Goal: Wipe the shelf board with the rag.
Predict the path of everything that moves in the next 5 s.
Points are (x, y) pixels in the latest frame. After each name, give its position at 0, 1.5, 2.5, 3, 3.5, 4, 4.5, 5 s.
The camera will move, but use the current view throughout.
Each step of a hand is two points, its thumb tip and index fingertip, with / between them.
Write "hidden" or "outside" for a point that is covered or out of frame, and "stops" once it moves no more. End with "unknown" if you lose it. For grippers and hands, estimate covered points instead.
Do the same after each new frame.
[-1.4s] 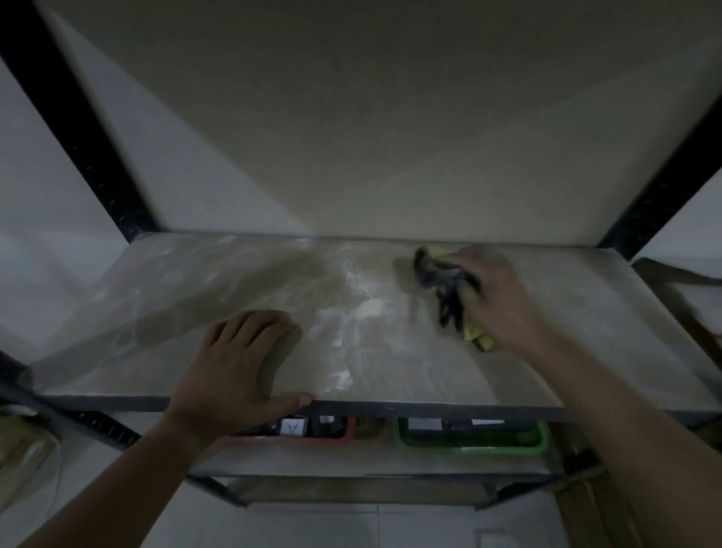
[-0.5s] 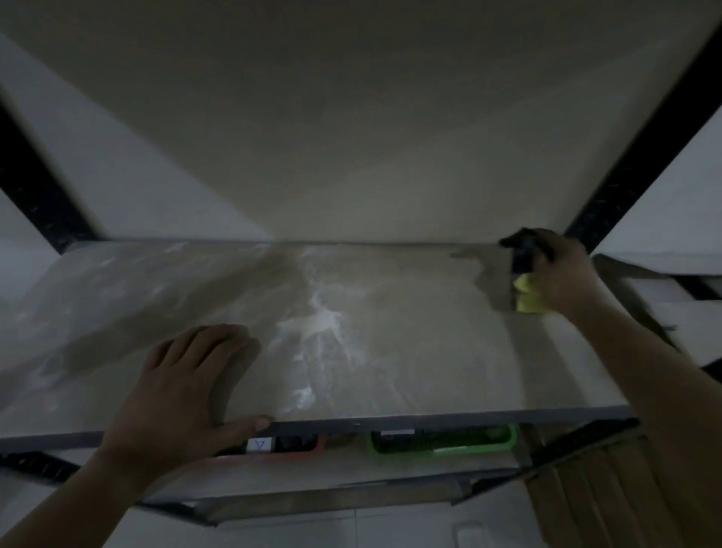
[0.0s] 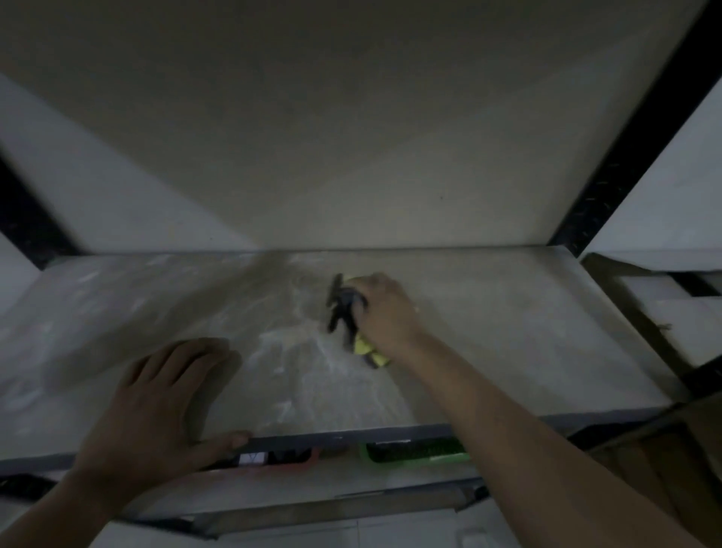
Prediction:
yellow and black rag: (357, 321) (299, 290) (395, 348) (312, 336) (235, 353) (351, 333) (318, 378) (208, 344)
left hand: (246, 430)/(228, 362) (245, 436)/(225, 362) (170, 436)/(166, 364) (170, 438)/(171, 364) (171, 437)/(171, 364) (172, 437)/(171, 362) (170, 437)/(167, 360) (171, 436)/(166, 358)
right hand: (357, 298)/(344, 291) (292, 276)/(280, 269) (392, 351)/(417, 343) (318, 320)/(310, 296) (233, 329)/(214, 311) (354, 330)/(363, 307) (317, 355)/(326, 329) (213, 326)/(208, 302)

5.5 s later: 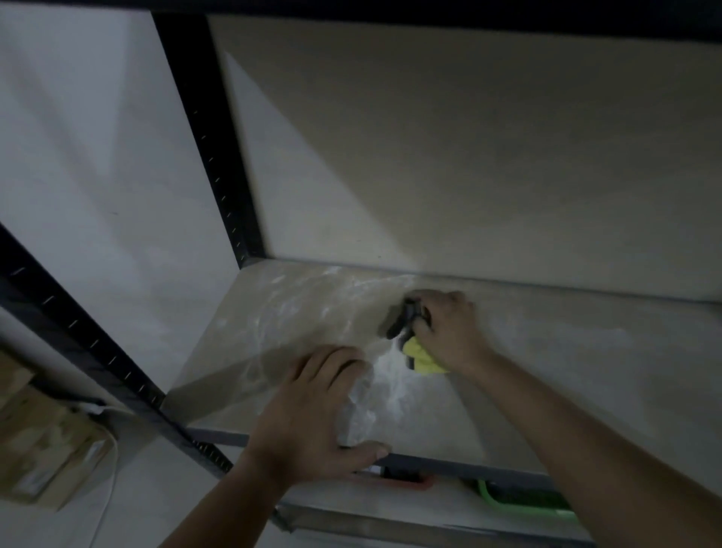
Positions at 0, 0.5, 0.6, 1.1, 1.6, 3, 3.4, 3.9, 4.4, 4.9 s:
yellow and black rag: (414, 333) (396, 302) (389, 326) (451, 316) (544, 331) (604, 338) (453, 318) (440, 296) (404, 290) (326, 344)
left hand: (388, 445)/(367, 367) (389, 446)/(365, 369) (389, 444)/(366, 369) (389, 444)/(365, 367) (388, 446)/(366, 367) (386, 444)/(360, 369) (385, 447)/(359, 374) (260, 378)/(250, 344) (253, 376)/(255, 361) (250, 393)/(252, 369)
right hand: (418, 322)/(413, 303) (395, 291)/(384, 277) (385, 312)/(367, 301) (453, 311)/(446, 297) (550, 321)/(549, 318) (601, 321)/(608, 319) (454, 305)/(450, 303) (440, 279)/(435, 288) (404, 271)/(402, 275) (320, 326)/(300, 324)

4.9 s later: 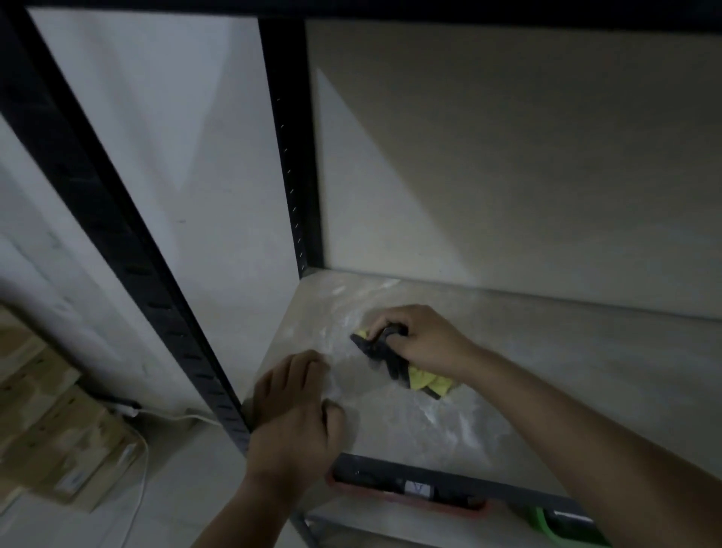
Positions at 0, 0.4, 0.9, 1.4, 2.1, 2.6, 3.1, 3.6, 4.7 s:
yellow and black rag: (399, 359) (397, 310) (576, 351) (387, 375) (433, 351) (507, 321) (427, 313) (371, 335) (430, 329)
right hand: (393, 340)/(372, 338) (393, 299)/(377, 292) (566, 324)/(557, 317) (403, 366)/(408, 347) (442, 347)/(439, 332) (513, 307)/(516, 296) (431, 296)/(416, 293) (356, 314)/(345, 320) (423, 307)/(411, 302)

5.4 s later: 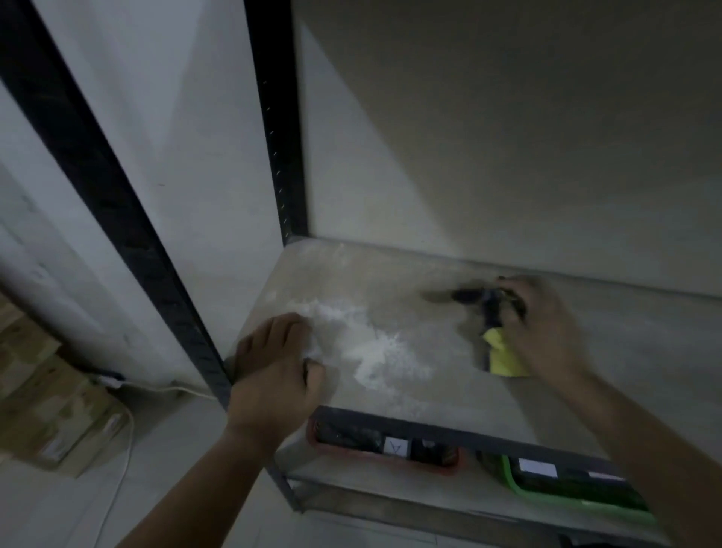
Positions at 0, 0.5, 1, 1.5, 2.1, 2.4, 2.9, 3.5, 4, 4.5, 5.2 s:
yellow and black rag: (499, 328) (466, 360) (478, 356) (337, 346) (391, 303) (402, 283) (341, 302) (292, 281) (337, 283) (292, 345) (348, 373)
left hand: (308, 363)/(305, 340) (205, 329)/(157, 292) (211, 286)/(190, 292) (209, 286)/(187, 297) (209, 291)/(185, 294) stops
right hand: (508, 307)/(496, 289) (469, 368)/(484, 347) (482, 352)/(491, 333) (351, 345)/(341, 323) (382, 319)/(387, 307) (397, 260)/(399, 249) (343, 293)/(331, 280) (290, 261)/(271, 255) (343, 267)/(329, 255) (306, 349)/(312, 316) (336, 395)/(351, 340)

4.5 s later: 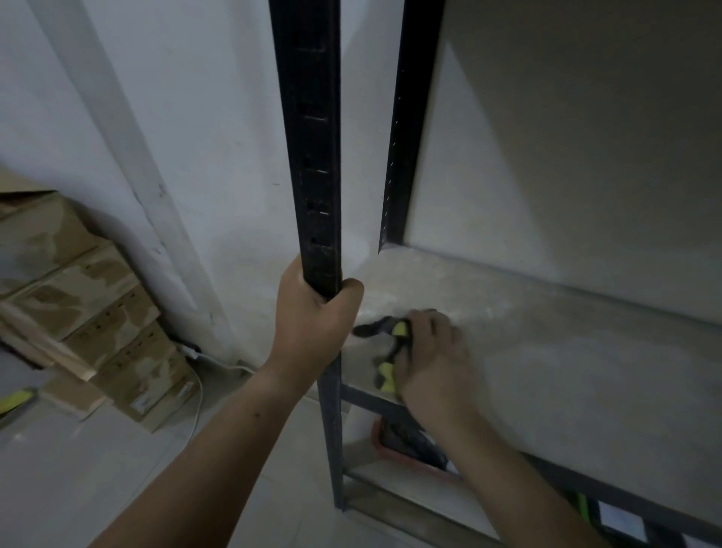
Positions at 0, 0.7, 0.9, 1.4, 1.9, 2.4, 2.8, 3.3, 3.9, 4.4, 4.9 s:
yellow and black rag: (391, 348) (450, 384) (372, 371) (517, 310) (362, 323) (381, 280) (600, 299) (370, 307) (360, 312) (376, 344) (386, 375)
left hand: (350, 290)/(325, 291) (352, 287)/(331, 292) (352, 288)/(329, 291) (354, 287)/(329, 292) (352, 285)/(338, 288) (353, 284)/(335, 290) (349, 288)/(336, 291) (348, 286)/(344, 288) (346, 287)/(336, 291) (352, 284)/(331, 291) (349, 286)/(328, 288)
right hand: (406, 354)/(412, 322) (439, 405)/(453, 353) (372, 376)/(377, 339) (524, 312)/(545, 306) (364, 314)/(351, 309) (384, 287)/(383, 274) (607, 299)/(608, 295) (371, 319)/(365, 302) (354, 338)/(351, 325) (383, 352)/(375, 335) (403, 403)/(374, 344)

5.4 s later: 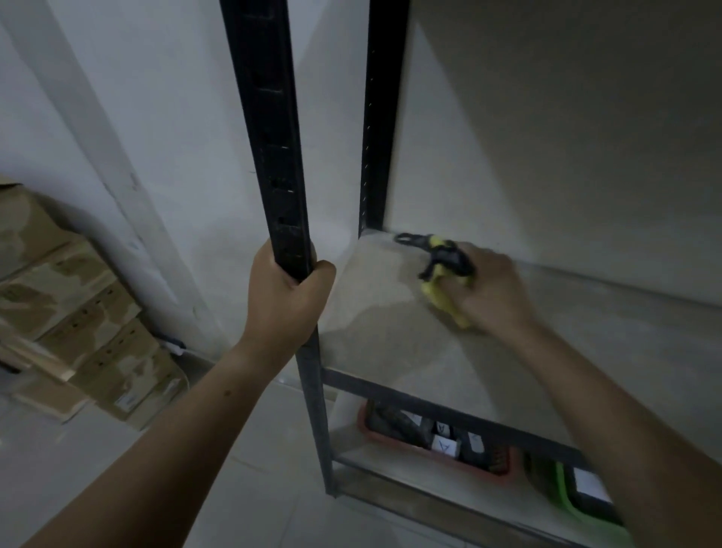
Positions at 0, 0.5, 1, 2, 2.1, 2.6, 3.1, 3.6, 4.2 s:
yellow and black rag: (444, 271) (382, 325) (540, 285) (393, 310) (444, 283) (358, 259) (455, 322) (411, 261) (523, 330)
right hand: (443, 276)/(446, 253) (398, 332)/(377, 309) (534, 289)/(538, 279) (398, 327)/(387, 297) (445, 287)/(451, 271) (359, 264)/(354, 250) (456, 326)/(442, 298) (403, 268)/(413, 260) (530, 336)/(524, 317)

